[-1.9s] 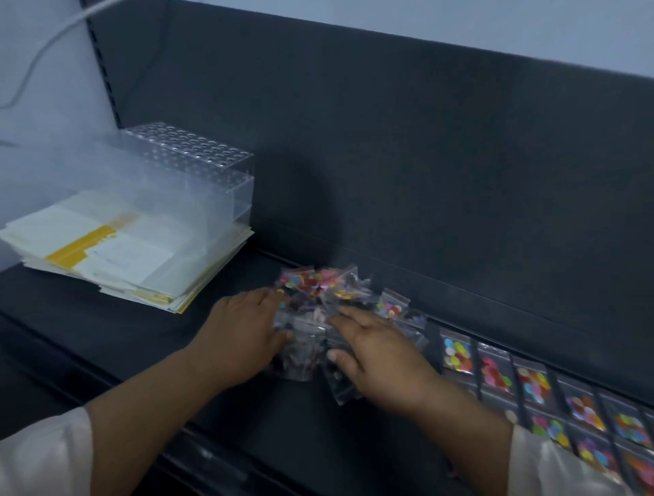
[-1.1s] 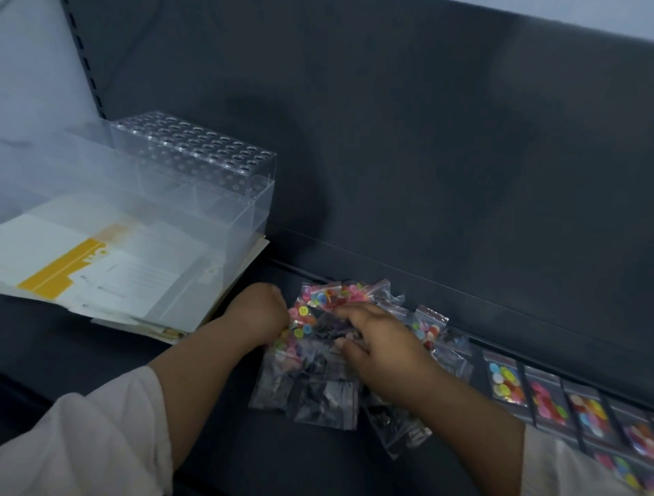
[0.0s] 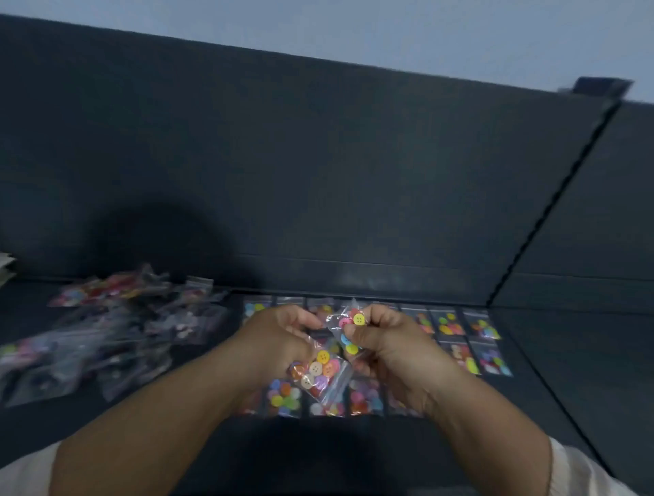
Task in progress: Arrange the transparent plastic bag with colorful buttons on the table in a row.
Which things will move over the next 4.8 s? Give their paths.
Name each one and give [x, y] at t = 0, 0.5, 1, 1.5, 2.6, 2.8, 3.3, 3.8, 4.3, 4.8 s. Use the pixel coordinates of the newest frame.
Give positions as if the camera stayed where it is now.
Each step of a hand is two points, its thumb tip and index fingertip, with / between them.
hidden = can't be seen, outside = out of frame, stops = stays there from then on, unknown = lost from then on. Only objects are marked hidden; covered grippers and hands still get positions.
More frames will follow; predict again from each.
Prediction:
clear bag of orange, yellow and pink buttons: [320, 375] [486, 412] [516, 429] [502, 408] [484, 396] [486, 395] [480, 400] stops
clear bag of red, yellow and blue buttons: [349, 327] [516, 437] [512, 423] [510, 407] [502, 399] [505, 396] [512, 399] stops
left hand: [315, 356]/[322, 331] [470, 416]/[472, 389] [544, 480]/[534, 416] [550, 482]/[521, 400] [548, 476]/[510, 390] [551, 474]/[516, 384] [505, 408]/[470, 339] [486, 400]/[454, 335] [398, 361]/[367, 304] [173, 343]/[151, 289]
right hand: [341, 332]/[344, 330] [539, 427]/[512, 404] [533, 433]/[509, 422] [554, 431]/[510, 394] [529, 425]/[500, 386] [526, 411]/[500, 375] [482, 337]/[476, 320] [472, 336]/[467, 319] [418, 336]/[409, 302] [210, 335]/[213, 293]

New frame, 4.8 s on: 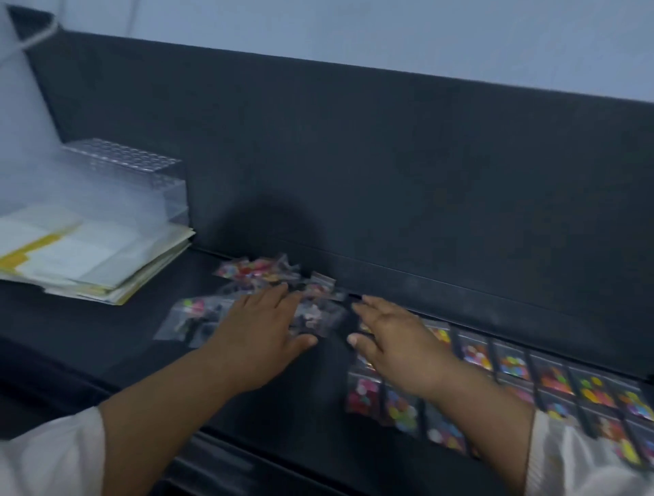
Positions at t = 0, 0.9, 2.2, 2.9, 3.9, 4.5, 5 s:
clear bag of blue, red and yellow buttons: hidden [249, 273] [307, 322] [399, 399] [352, 451] [358, 439] [356, 437]
clear bag of pink and orange buttons with one green: hidden [264, 271] [336, 319] [434, 393] [405, 462] [394, 459] [390, 456]
left hand: [323, 332]/[303, 280] [237, 261]/[240, 246] [329, 314]/[319, 307] [390, 397]/[392, 400] [364, 423]/[377, 388] outside/[376, 434] outside/[377, 436]
right hand: [347, 333]/[349, 295] [264, 259]/[261, 243] [336, 302]/[334, 300] [447, 381]/[444, 390] [421, 446]/[408, 402] outside/[385, 452] outside/[381, 453]

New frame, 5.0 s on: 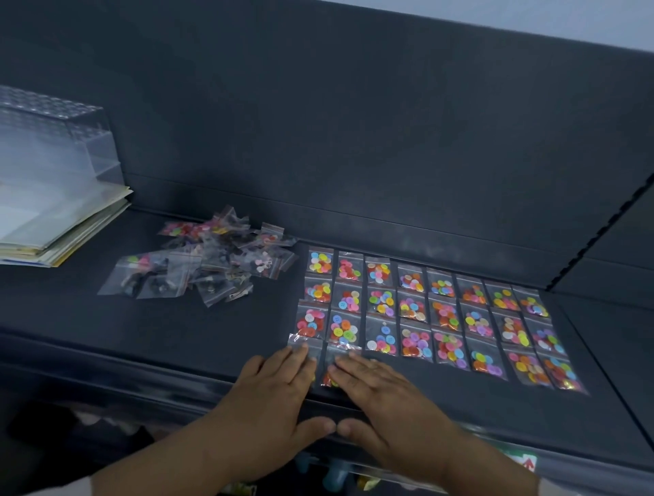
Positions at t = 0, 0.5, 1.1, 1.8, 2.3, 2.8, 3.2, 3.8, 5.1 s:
clear bag of pink, red and green buttons: hidden hidden [153, 216] [172, 220] [162, 215] [204, 228] [305, 293] [404, 387] [393, 377]
clear bag of yellow, orange and mixed buttons: hidden hidden [195, 215] [208, 220] [206, 208] [241, 231] [362, 300] [451, 390] [431, 389]
left hand: [337, 424]/[321, 348] [323, 404]/[318, 337] [208, 275]/[201, 238] [168, 218]/[173, 207] [162, 223]/[160, 223] [221, 228]/[227, 225] [320, 285]/[324, 282] [394, 360]/[394, 330] [423, 459]/[407, 375]
right hand: [330, 424]/[324, 358] [330, 403]/[319, 347] [236, 283]/[233, 252] [224, 235]/[213, 218] [221, 214]/[214, 218] [253, 235]/[255, 226] [370, 298]/[372, 297] [449, 395]/[438, 377] [411, 437]/[412, 363]

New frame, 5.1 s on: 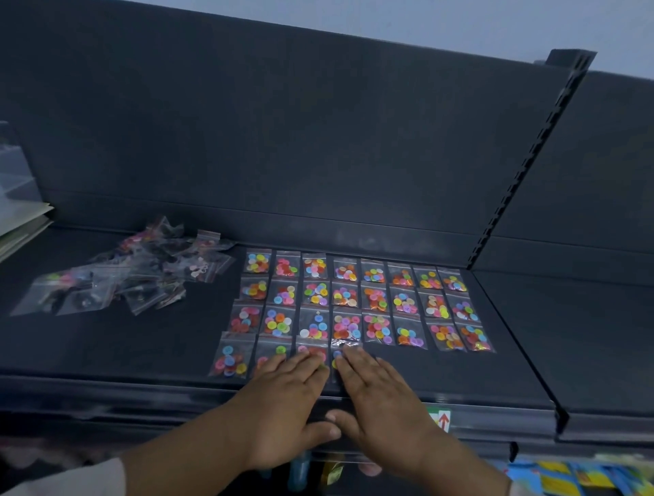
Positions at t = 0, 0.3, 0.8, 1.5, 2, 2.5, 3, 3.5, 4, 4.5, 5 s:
clear bag of mostly pink buttons: [138, 240] [138, 240] [138, 240] [138, 240] [135, 244] [146, 256] [125, 226] [202, 257] [303, 312] [395, 350] [398, 368]
clear bag of white, pink, blue and green buttons: [58, 280] [58, 280] [58, 280] [58, 280] [68, 275] [61, 253] [57, 224] [160, 248] [278, 287] [326, 316] [331, 317]
left hand: [343, 425]/[333, 355] [341, 423]/[334, 350] [233, 343]/[231, 326] [43, 284]/[48, 267] [67, 266]/[59, 270] [52, 260]/[38, 257] [57, 232]/[57, 229] [165, 239]/[171, 240] [284, 310]/[277, 291] [329, 311]/[329, 314] [332, 315]/[332, 320]
right hand: [326, 405]/[337, 343] [328, 409]/[332, 340] [261, 343]/[257, 293] [98, 278]/[97, 248] [118, 231]/[114, 226] [122, 246]/[127, 237] [104, 203]/[114, 206] [186, 242]/[185, 234] [297, 296]/[299, 289] [410, 362]/[411, 347] [403, 364]/[393, 354]

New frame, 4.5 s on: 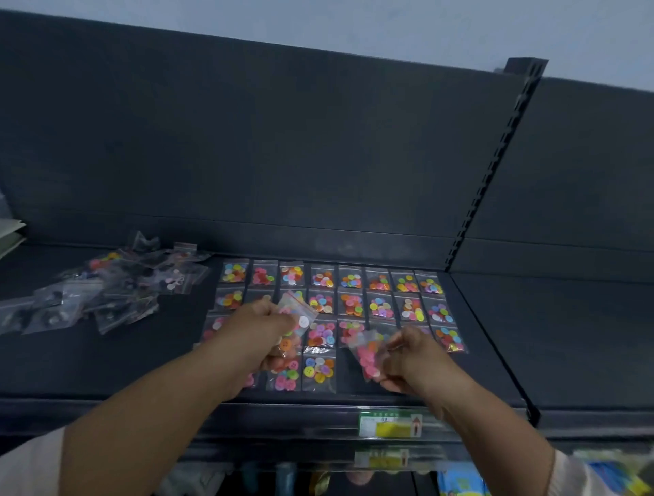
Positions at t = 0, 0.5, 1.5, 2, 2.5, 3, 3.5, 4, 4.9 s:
clear bag of mostly pink buttons: [369, 355] [372, 373] [350, 371] stops
clear bag of white, pink, blue and green buttons: [292, 323] [298, 324] [316, 342] [387, 349] [397, 373] [385, 372] [385, 369] hidden hidden
left hand: [295, 318]/[296, 321] [299, 322]/[300, 327] [314, 339]/[309, 339] [349, 350]/[354, 342] [339, 359]/[339, 347] [331, 361]/[330, 325] [312, 355]/[314, 321] [235, 343]/[233, 306] [69, 269]/[78, 249]
right hand: [381, 366]/[381, 351] [373, 368]/[364, 359] [345, 379]/[340, 343] [390, 346]/[401, 354] [394, 366]/[404, 359] [383, 383]/[371, 360] [377, 382]/[370, 370] [316, 338]/[312, 318] [106, 275]/[120, 253]

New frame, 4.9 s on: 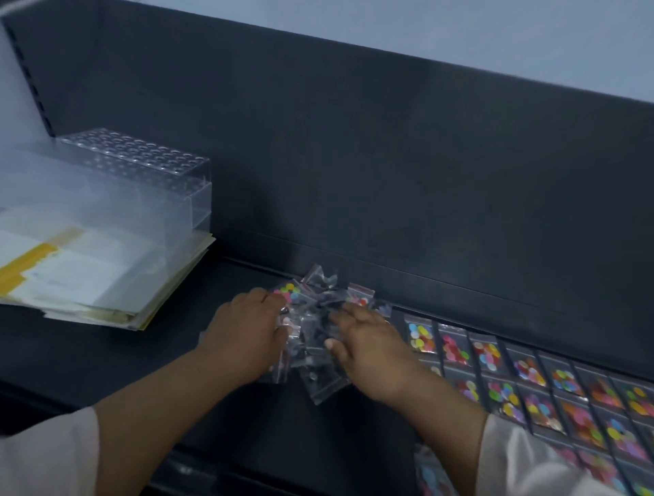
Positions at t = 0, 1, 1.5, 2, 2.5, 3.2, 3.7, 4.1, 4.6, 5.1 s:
clear bag of blue and pink buttons: [359, 300] [359, 300] [355, 297] [359, 279] [509, 357] outside outside outside outside outside
clear bag of green, yellow, blue and pink buttons: [289, 291] [295, 290] [282, 268] [296, 263] [444, 332] outside outside outside outside outside
left hand: [289, 321]/[290, 293] [280, 286]/[280, 289] [272, 265]/[274, 263] [288, 268]/[293, 264] [432, 337]/[436, 338] outside outside outside outside outside
right hand: [326, 336]/[328, 305] [376, 301]/[375, 299] [364, 305]/[366, 306] [367, 277]/[369, 279] [510, 349]/[526, 357] outside outside outside outside outside

